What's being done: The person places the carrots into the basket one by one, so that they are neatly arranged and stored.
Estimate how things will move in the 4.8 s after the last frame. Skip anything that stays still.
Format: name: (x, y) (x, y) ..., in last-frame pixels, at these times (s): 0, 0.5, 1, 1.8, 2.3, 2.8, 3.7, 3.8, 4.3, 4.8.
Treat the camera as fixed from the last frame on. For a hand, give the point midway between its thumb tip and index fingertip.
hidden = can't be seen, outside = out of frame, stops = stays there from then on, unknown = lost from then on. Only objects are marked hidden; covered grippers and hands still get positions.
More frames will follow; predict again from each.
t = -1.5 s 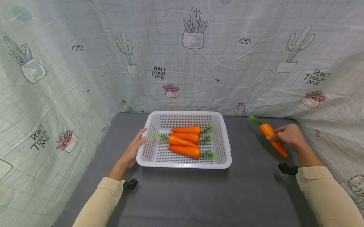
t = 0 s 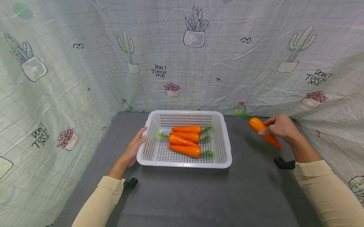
light orange toy carrot: (264, 132) (260, 130) (256, 130) (245, 129) (236, 130) (228, 132) (216, 134) (214, 135) (208, 136) (202, 138)
right hand: (262, 129) (256, 127) (251, 128) (239, 128) (230, 129) (222, 131) (210, 134) (209, 135) (203, 136) (197, 138)

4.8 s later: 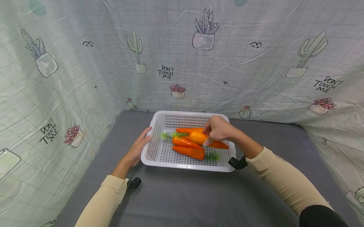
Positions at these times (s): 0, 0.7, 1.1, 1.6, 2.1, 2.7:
light orange toy carrot: (208, 141) (200, 144) (197, 146) (195, 149) (194, 150) (191, 154)
right hand: (202, 140) (195, 143) (192, 145) (189, 148) (187, 150) (187, 156)

